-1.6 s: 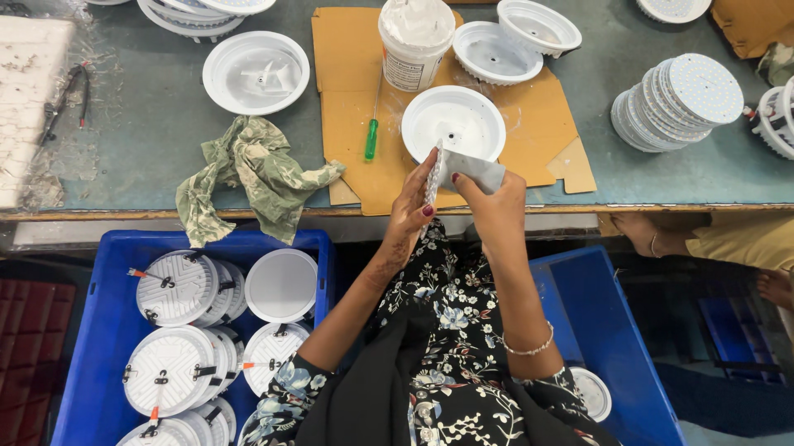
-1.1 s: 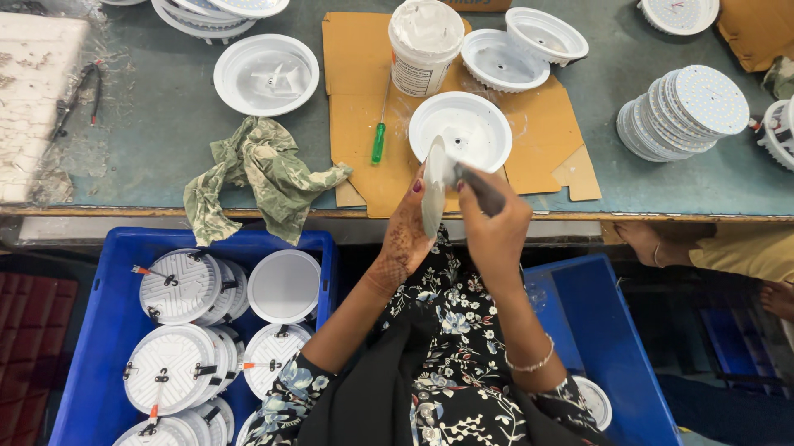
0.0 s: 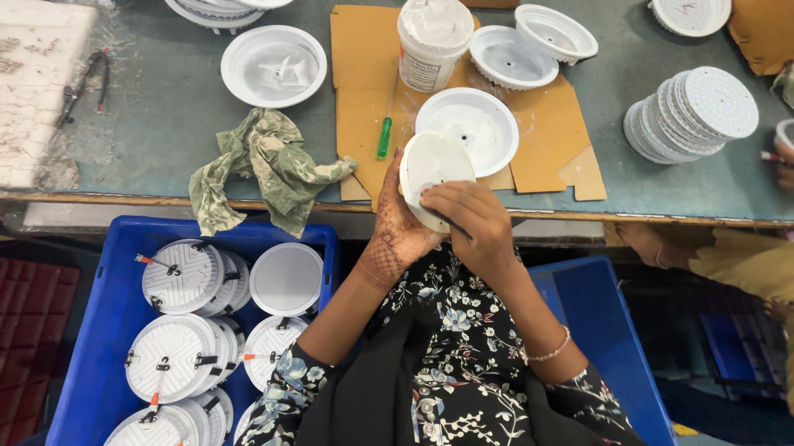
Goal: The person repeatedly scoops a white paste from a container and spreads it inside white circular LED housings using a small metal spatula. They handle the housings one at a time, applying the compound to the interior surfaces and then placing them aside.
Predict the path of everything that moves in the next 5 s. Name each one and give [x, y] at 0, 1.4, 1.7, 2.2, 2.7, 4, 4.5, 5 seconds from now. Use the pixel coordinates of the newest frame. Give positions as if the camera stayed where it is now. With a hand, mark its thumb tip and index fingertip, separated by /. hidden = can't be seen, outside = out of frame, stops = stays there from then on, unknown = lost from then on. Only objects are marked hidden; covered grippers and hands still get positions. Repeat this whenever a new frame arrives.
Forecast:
small metal spatula: [447, 218] [461, 188] [445, 184] [437, 163] [567, 137] [556, 149] [528, 160] [520, 165]
round LED plate: [435, 180] [417, 160] [417, 160] [418, 163] [419, 138] [461, 137] [589, 39] [593, 3]
white circular LED housing: [469, 130] [469, 130] [469, 130] [469, 130] [469, 130] [468, 132] [599, 34] outside
left hand: [394, 151]/[446, 150] [393, 163]/[422, 143] [392, 161]/[420, 143] [385, 160]/[424, 146] [386, 125]/[431, 111] [418, 135]/[418, 137] [587, 8]/[571, 21] outside
right hand: [444, 210]/[429, 198] [452, 188]/[452, 173] [443, 188]/[438, 172] [444, 168]/[436, 152] [559, 138]/[569, 130] [555, 153]/[563, 145] [527, 161]/[535, 155] [519, 165]/[519, 157]

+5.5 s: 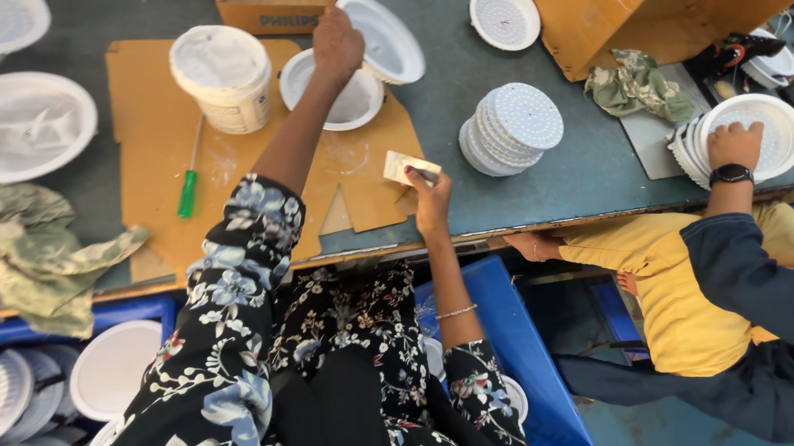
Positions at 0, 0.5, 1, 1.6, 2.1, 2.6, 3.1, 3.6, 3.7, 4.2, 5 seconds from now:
small metal spatula: [411, 171] [411, 103] [266, 53] [265, 39] [266, 31] [267, 15] [344, 51] [357, 180] [348, 181] [369, 212] [375, 160]
white circular LED housing: [382, 40] [314, 190] [326, 203] [327, 203] [328, 202] [328, 200] [333, 197] [321, 203] [321, 203] [318, 202] [330, 202]
left hand: [359, 15]/outside [282, 177]/[278, 165] [301, 186]/[300, 173] [308, 184]/[305, 172] [309, 184]/[306, 172] [309, 180]/[301, 168] [312, 169]/[302, 183] [303, 169]/[299, 190] [301, 170]/[297, 191] [301, 166]/[299, 187] [351, 146]/[343, 156]
right hand: [409, 170]/[411, 164] [406, 95]/[406, 89] [267, 76]/[251, 45] [264, 69]/[272, 49] [262, 57]/[261, 10] [247, 28]/outside [345, 48]/[331, 35] [367, 188]/[357, 167] [361, 199]/[346, 180] [376, 213]/[366, 202] [371, 168]/[365, 151]

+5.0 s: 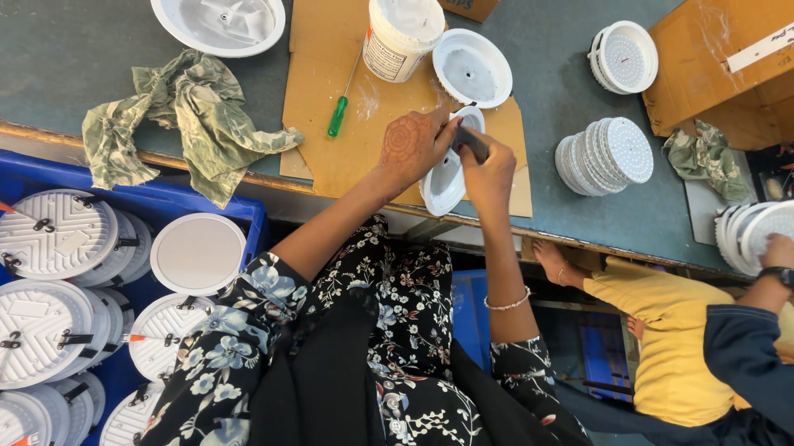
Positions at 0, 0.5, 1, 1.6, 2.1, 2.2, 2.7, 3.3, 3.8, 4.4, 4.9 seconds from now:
small metal spatula: [470, 142] [445, 196] [464, 171] [477, 184] [450, 203] [456, 196] [447, 207] [455, 184] [480, 152] [476, 157] [432, 213]
white circular LED housing: [449, 164] [456, 155] [458, 160] [465, 167] [455, 163] [453, 164] [453, 164] [452, 166] [452, 176] [451, 171] [449, 164]
left hand: [459, 123]/[445, 130] [462, 111]/[449, 121] [471, 114]/[455, 124] [481, 134]/[464, 141] [456, 127]/[442, 138] [456, 128]/[441, 139] [452, 129]/[436, 142] [452, 135]/[436, 146] [458, 148]/[442, 153] [453, 142]/[437, 148] [443, 131]/[427, 143]
right hand: [465, 149]/[464, 132] [454, 202]/[435, 185] [475, 186]/[472, 166] [471, 186]/[473, 171] [449, 206]/[445, 185] [454, 197]/[449, 178] [446, 204]/[441, 186] [455, 187]/[459, 173] [473, 154]/[479, 156] [473, 161]/[474, 153] [434, 210]/[428, 191]

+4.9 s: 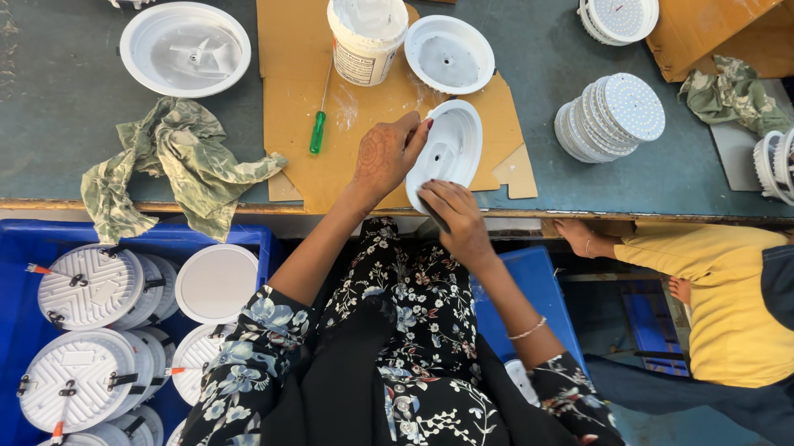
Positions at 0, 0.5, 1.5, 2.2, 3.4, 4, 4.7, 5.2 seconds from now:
small metal spatula: [433, 209] [457, 149] [455, 187] [442, 141] [449, 161] [416, 162] [436, 163] [466, 135]
white circular LED housing: [444, 156] [445, 157] [438, 160] [427, 162] [419, 159] stops
round LED plate: [634, 107] [634, 107] [634, 107] [634, 107] [634, 107] [615, 112] [565, 57] [304, 98]
left hand: [430, 124]/[416, 139] [437, 130]/[421, 143] [418, 126]/[406, 143] [404, 123]/[392, 144] [527, 96]/[524, 63] [643, 164]/[646, 84] [533, 37]/[573, 24] [240, 104]/[296, 68]
right hand: [435, 206]/[424, 188] [460, 161]/[461, 141] [452, 185]/[443, 166] [443, 153]/[438, 135] [441, 162]/[435, 158] [424, 176]/[419, 170] [431, 164]/[424, 164] [470, 132]/[465, 130]

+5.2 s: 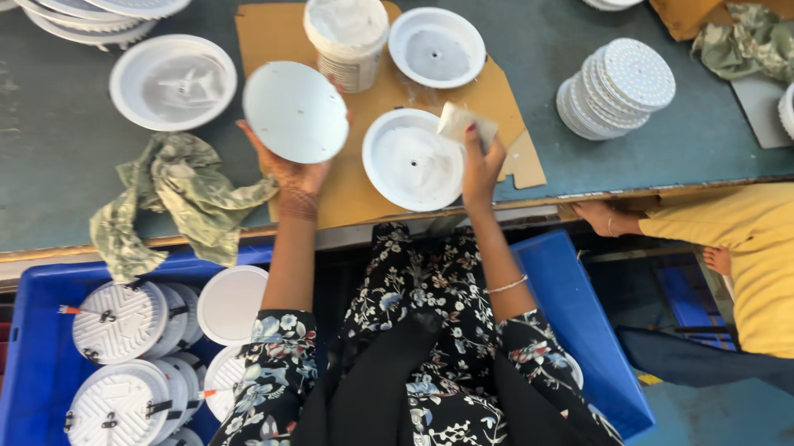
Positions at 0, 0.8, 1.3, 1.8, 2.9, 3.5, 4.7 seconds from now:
small metal spatula: [465, 126] [358, 25] [373, 8] outside [352, 82] [336, 106] [370, 94]
round LED plate: [295, 111] [321, 112] [327, 110] [328, 110] [335, 111] [338, 112] [351, 117]
left hand: [235, 126]/[286, 83] [277, 106]/[330, 76] [288, 105]/[339, 80] [291, 104]/[341, 81] [296, 110]/[341, 90] [308, 111]/[344, 94] [317, 106]/[352, 92]
right hand: [469, 123]/[464, 121] [340, 21]/[342, 9] outside outside [365, 99]/[350, 84] [345, 110]/[335, 97] [366, 101]/[357, 85]

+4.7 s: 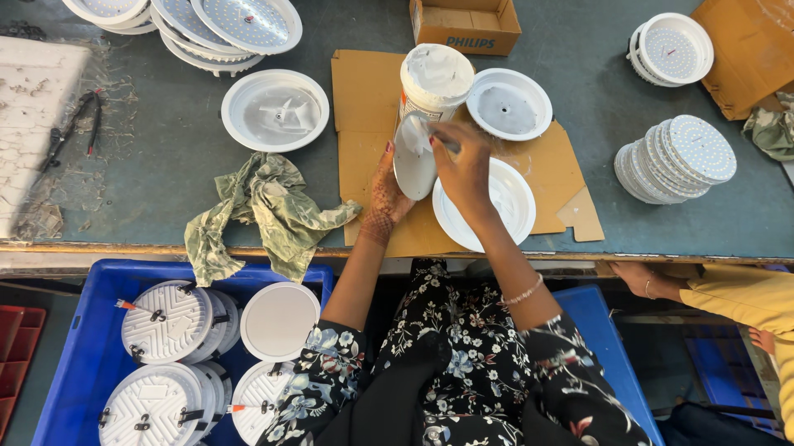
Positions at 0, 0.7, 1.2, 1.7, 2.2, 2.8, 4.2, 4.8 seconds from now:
small metal spatula: [437, 138] [412, 181] [409, 197] [410, 137] [402, 180] [406, 183] [412, 111] [409, 185]
round LED plate: [414, 156] [400, 155] [395, 157] [386, 146] [381, 148] [384, 148] [393, 150] [396, 151]
left hand: [382, 142]/[412, 132] [360, 140]/[407, 130] [355, 142]/[400, 130] [349, 140]/[386, 125] [351, 144]/[386, 129] [351, 140]/[386, 124] [366, 142]/[395, 128] [360, 138]/[406, 129]
right hand: [432, 144]/[427, 129] [421, 184]/[402, 169] [423, 198]/[403, 184] [419, 145]/[409, 130] [411, 183]/[402, 172] [419, 184]/[407, 172] [405, 127]/[414, 126] [418, 184]/[401, 168]

